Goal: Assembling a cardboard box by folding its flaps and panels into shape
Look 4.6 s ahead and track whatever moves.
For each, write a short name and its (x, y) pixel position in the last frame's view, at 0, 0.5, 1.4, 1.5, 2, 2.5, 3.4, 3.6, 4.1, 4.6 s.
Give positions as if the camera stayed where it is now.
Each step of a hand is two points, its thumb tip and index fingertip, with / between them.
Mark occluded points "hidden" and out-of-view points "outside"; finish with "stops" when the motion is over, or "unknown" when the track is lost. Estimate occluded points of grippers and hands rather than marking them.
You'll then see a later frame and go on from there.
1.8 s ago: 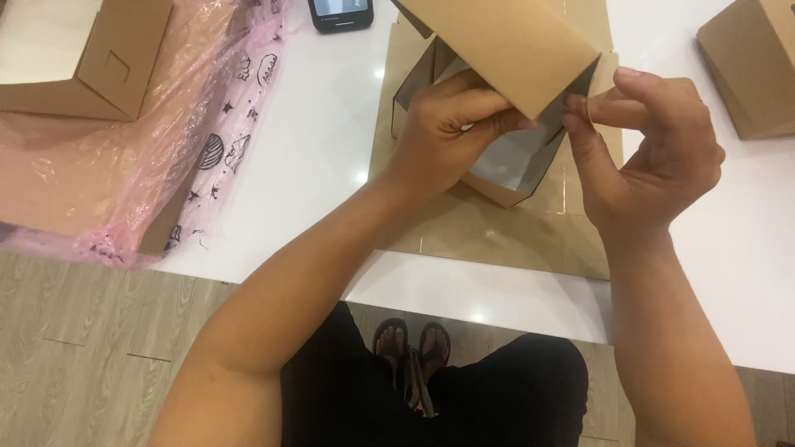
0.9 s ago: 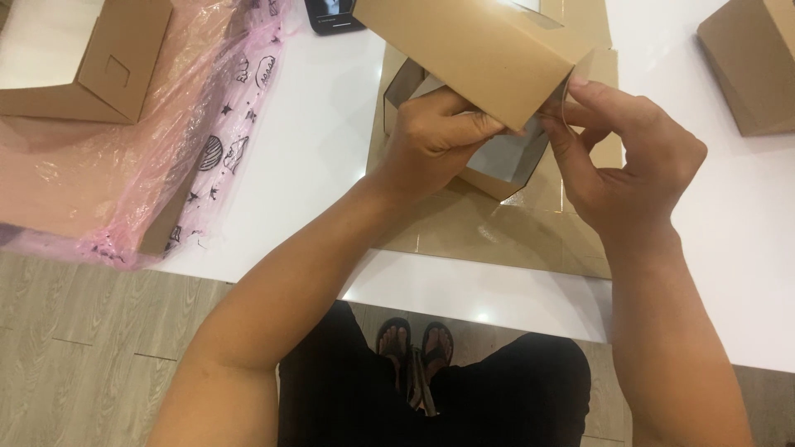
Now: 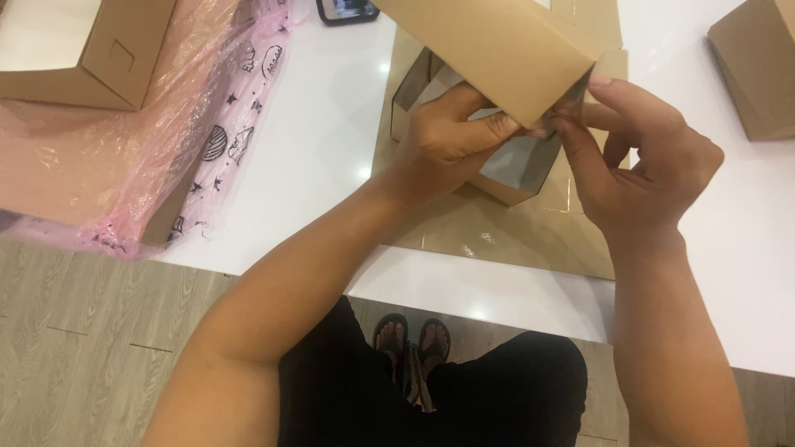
brown cardboard window box: (491, 75) (503, 76) (499, 80) (507, 77) (534, 77) (536, 75) (570, 88) (579, 88) (590, 86) (578, 91)
left hand: (525, 123)/(538, 116) (530, 124)/(547, 112) (541, 120)/(551, 93) (546, 126)/(560, 117) (557, 146)/(596, 90) (556, 159)/(596, 106) (559, 190)/(600, 184) (549, 186)/(589, 191) (512, 148)/(562, 145) (453, 32)/outside
right hand: (578, 104)/(604, 89) (560, 105)/(655, 43) (572, 96)/(670, 47) (582, 96)/(678, 57) (607, 88)/(693, 49) (587, 94)/(699, 27) (738, 54)/(744, 50) (753, 49)/(745, 40) (748, 66)/(746, 66) (720, 64)/(723, 54)

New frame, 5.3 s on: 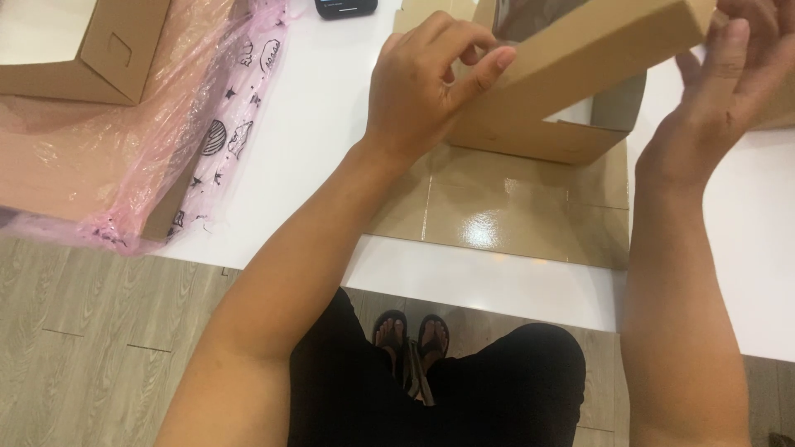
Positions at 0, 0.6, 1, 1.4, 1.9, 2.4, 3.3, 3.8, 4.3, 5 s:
brown cardboard window box: (571, 68) (586, 67) (594, 86) (571, 44) (535, 55) (532, 69) (530, 73) (533, 75) (538, 65) (535, 66)
left hand: (506, 53)/(489, 60) (514, 75)/outside (526, 126)/(511, 26) (508, 80)/outside (464, 17)/(455, 45) (460, 46)/outside (461, 14)/outside (489, 38)/outside (503, 93)/(475, 0) (499, 83)/outside
right hand: (742, 28)/outside (688, 72)/(727, 7) (778, 62)/(711, 76) (697, 109)/(663, 5) (630, 39)/(626, 39) (600, 77)/(602, 34) (645, 42)/outside (596, 55)/(677, 3) (541, 100)/(664, 1) (537, 96)/(651, 15)

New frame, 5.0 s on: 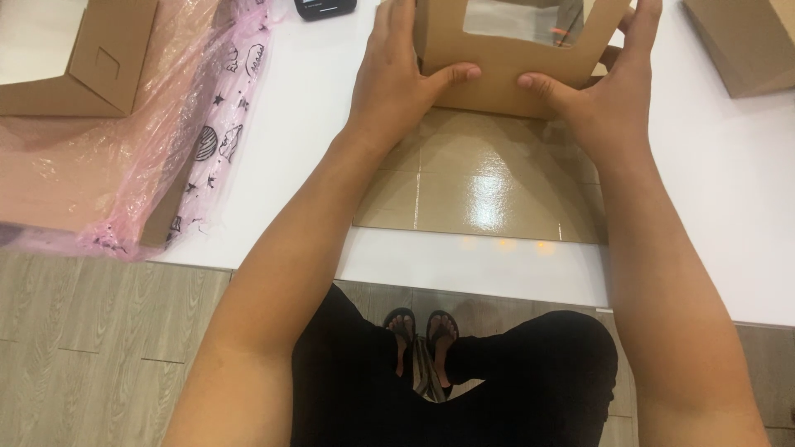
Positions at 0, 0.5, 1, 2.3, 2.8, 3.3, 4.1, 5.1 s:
brown cardboard window box: (512, 47) (502, 44) (506, 49) (510, 60) (510, 59) (513, 57) (510, 63) (514, 70)
left hand: (480, 68)/outside (480, 66)/outside (469, 39)/(430, 17) (439, 31)/(414, 7) (492, 77)/outside (484, 50)/outside (472, 44)/(457, 5) (444, 25)/(444, 5)
right hand: (516, 77)/outside (539, 54)/outside (591, 25)/outside (584, 31)/(579, 34) (546, 48)/outside (548, 47)/outside (553, 50)/outside (618, 16)/(607, 8)

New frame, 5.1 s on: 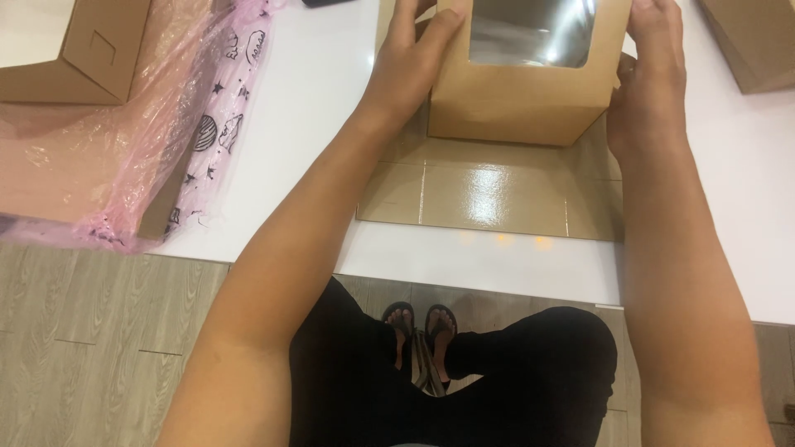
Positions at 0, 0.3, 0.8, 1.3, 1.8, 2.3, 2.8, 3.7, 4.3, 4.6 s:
brown cardboard window box: (524, 60) (522, 70) (532, 81) (531, 83) (527, 87) (526, 87) (526, 87) (522, 97) (513, 105) (523, 91)
left hand: (452, 12)/outside outside/(447, 4) (456, 3)/outside (455, 8)/outside (452, 16)/(437, 8) (454, 18)/(432, 13) (450, 21)/(436, 10) (453, 9)/(454, 23) (440, 32)/(432, 45) (471, 13)/(450, 39)
right hand: (636, 3)/outside outside outside (643, 2)/outside (630, 11)/outside (629, 13)/outside (624, 23)/outside (620, 20)/(632, 27) (594, 46)/(580, 29) (611, 35)/(609, 22)

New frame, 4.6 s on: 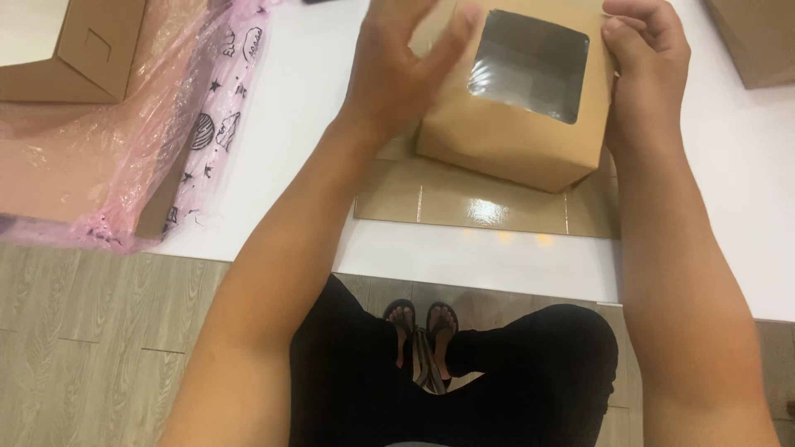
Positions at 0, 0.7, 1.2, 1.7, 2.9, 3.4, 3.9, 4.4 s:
brown cardboard window box: (522, 87) (516, 57) (511, 50) (509, 48) (543, 49) (537, 70) stops
left hand: (467, 7)/(446, 34) (502, 122)/(516, 35) (499, 88)/(516, 40) (493, 79)/(506, 49) (460, 6)/outside outside stops
right hand: (611, 29)/(609, 16) (505, 117)/(518, 44) (513, 83)/(513, 44) (515, 75)/(516, 46) outside outside outside outside

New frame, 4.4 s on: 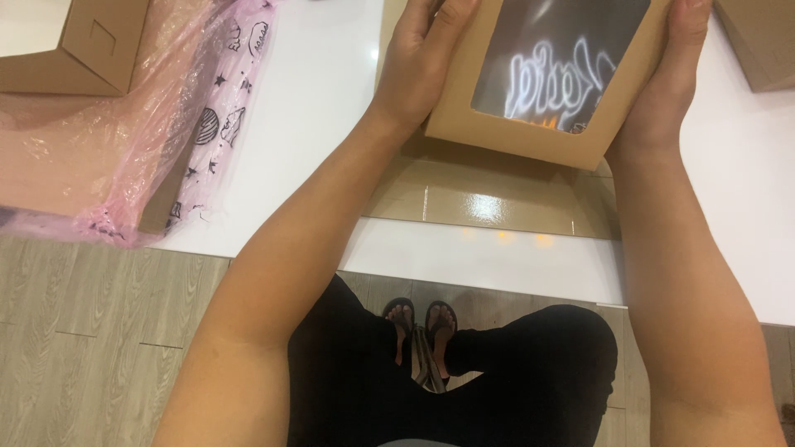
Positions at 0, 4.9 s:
brown cardboard window box: (547, 72) (497, 42)
brown cardboard window box: (760, 40) outside

